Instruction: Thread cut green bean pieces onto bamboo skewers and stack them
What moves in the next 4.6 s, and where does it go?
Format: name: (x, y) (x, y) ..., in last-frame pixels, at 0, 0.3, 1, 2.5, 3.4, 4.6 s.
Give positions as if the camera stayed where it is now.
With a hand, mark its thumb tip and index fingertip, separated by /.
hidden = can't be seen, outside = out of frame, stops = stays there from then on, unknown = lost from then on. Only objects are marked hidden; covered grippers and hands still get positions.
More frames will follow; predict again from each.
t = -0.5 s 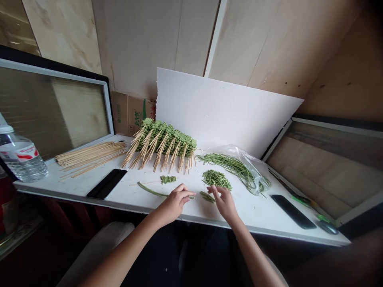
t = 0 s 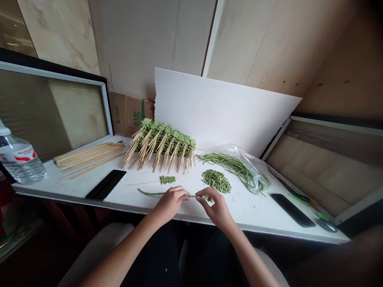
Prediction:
long green bean: (158, 195) (162, 196) (157, 196) (163, 198) (160, 197) (166, 199)
left hand: (188, 197)/(192, 199) (191, 200)/(195, 208) (190, 192)/(194, 197) (191, 201)/(196, 208) (189, 195)/(195, 194) (190, 204)/(197, 212)
right hand: (197, 197)/(196, 196) (196, 200)/(195, 203) (211, 189)/(212, 192) (198, 200)/(197, 204) (214, 190)/(213, 196) (198, 203)/(198, 206)

